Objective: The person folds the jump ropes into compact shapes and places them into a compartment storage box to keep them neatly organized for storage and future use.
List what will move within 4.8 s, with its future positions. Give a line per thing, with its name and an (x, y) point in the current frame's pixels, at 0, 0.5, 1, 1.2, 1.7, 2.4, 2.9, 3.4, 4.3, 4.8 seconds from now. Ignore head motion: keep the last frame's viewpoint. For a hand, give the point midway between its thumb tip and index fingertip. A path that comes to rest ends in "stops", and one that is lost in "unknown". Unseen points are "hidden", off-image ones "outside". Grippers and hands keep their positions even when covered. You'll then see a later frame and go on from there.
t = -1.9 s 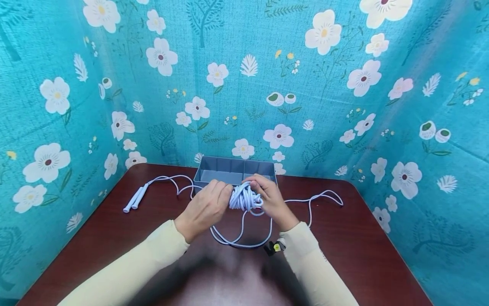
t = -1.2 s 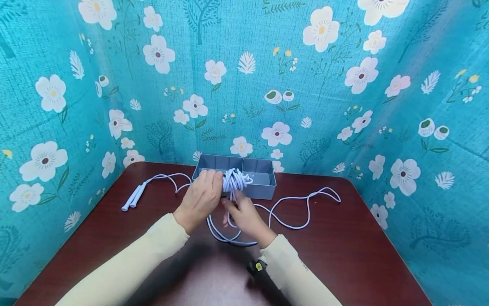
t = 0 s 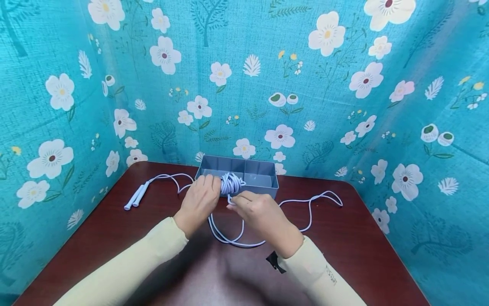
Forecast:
light blue jump rope: (230, 184) (240, 199) (244, 203) (245, 205) (248, 207) (242, 195) (242, 194) (242, 187) (250, 177) (252, 174)
left hand: (219, 186) (231, 194) (234, 200) (235, 202) (238, 202) (240, 199) (242, 198) (249, 197) (224, 187) (204, 177)
right hand: (233, 206) (245, 192) (250, 187) (252, 188) (252, 184) (258, 189) (247, 193) (252, 184) (261, 171) (263, 169)

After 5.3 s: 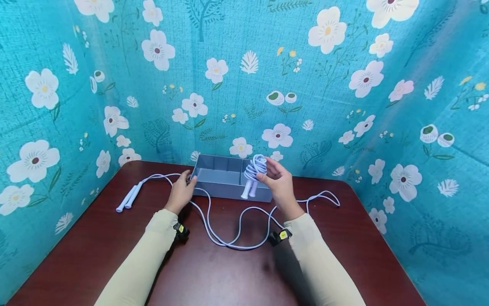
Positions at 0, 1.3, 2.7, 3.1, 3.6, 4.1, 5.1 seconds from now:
light blue jump rope: (254, 171) (253, 160) (248, 171) (247, 172) stops
right hand: (264, 166) (258, 156) (253, 170) (253, 170) (253, 171) (254, 172) (257, 167)

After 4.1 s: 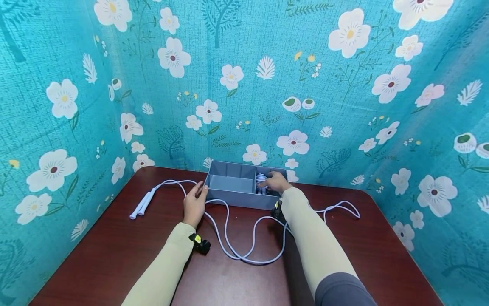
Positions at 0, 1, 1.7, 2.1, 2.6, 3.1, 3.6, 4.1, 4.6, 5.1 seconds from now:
light blue jump rope: (240, 258) (240, 258) (240, 258) (240, 258) (238, 256) (232, 245) (226, 235) (218, 215) (220, 201) (221, 219)
left hand: (208, 184) (207, 184) (202, 185) (189, 186) (159, 193) unknown
right hand: (268, 179) (271, 174) (278, 172) (276, 179) (272, 197) (266, 203) (249, 210) (245, 195) (240, 193) (234, 222)

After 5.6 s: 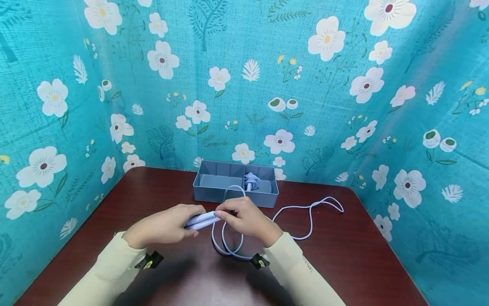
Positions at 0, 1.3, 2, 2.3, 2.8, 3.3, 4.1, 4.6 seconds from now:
light blue jump rope: (208, 219) (201, 211) (225, 200) (235, 208) (232, 209) (227, 210) (231, 224) (240, 222)
left hand: (207, 228) (199, 226) (225, 206) (232, 212) (231, 212) (227, 212) (231, 226) (241, 228)
right hand: (219, 215) (247, 210) (239, 225) (235, 229) (231, 227) (230, 228) (237, 220) (240, 208)

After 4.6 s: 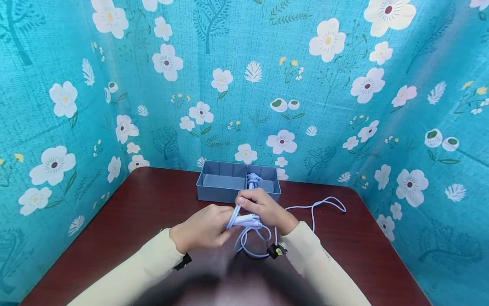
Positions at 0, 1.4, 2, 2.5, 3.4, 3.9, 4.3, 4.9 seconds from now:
light blue jump rope: (243, 220) (235, 205) (241, 213) (241, 211) (246, 210) (236, 195) (228, 186) (232, 194)
left hand: (243, 225) (230, 204) (237, 215) (237, 216) (242, 213) (231, 196) (222, 187) (226, 189)
right hand: (242, 206) (240, 217) (247, 201) (248, 198) (248, 199) (238, 201) (224, 222) (242, 209)

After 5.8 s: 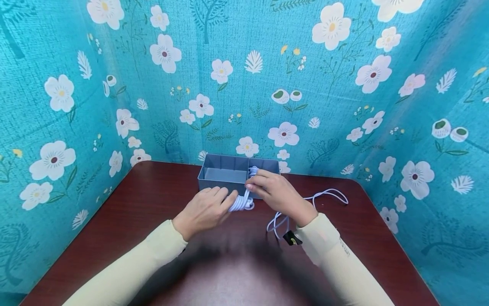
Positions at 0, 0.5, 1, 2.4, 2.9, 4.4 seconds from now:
light blue jump rope: (242, 202) (241, 201) (236, 193) (234, 204) (236, 205) (222, 188)
left hand: (238, 201) (237, 198) (230, 187) (232, 199) (234, 202) (218, 184)
right hand: (251, 188) (248, 193) (238, 209) (250, 191) (254, 189) (242, 220)

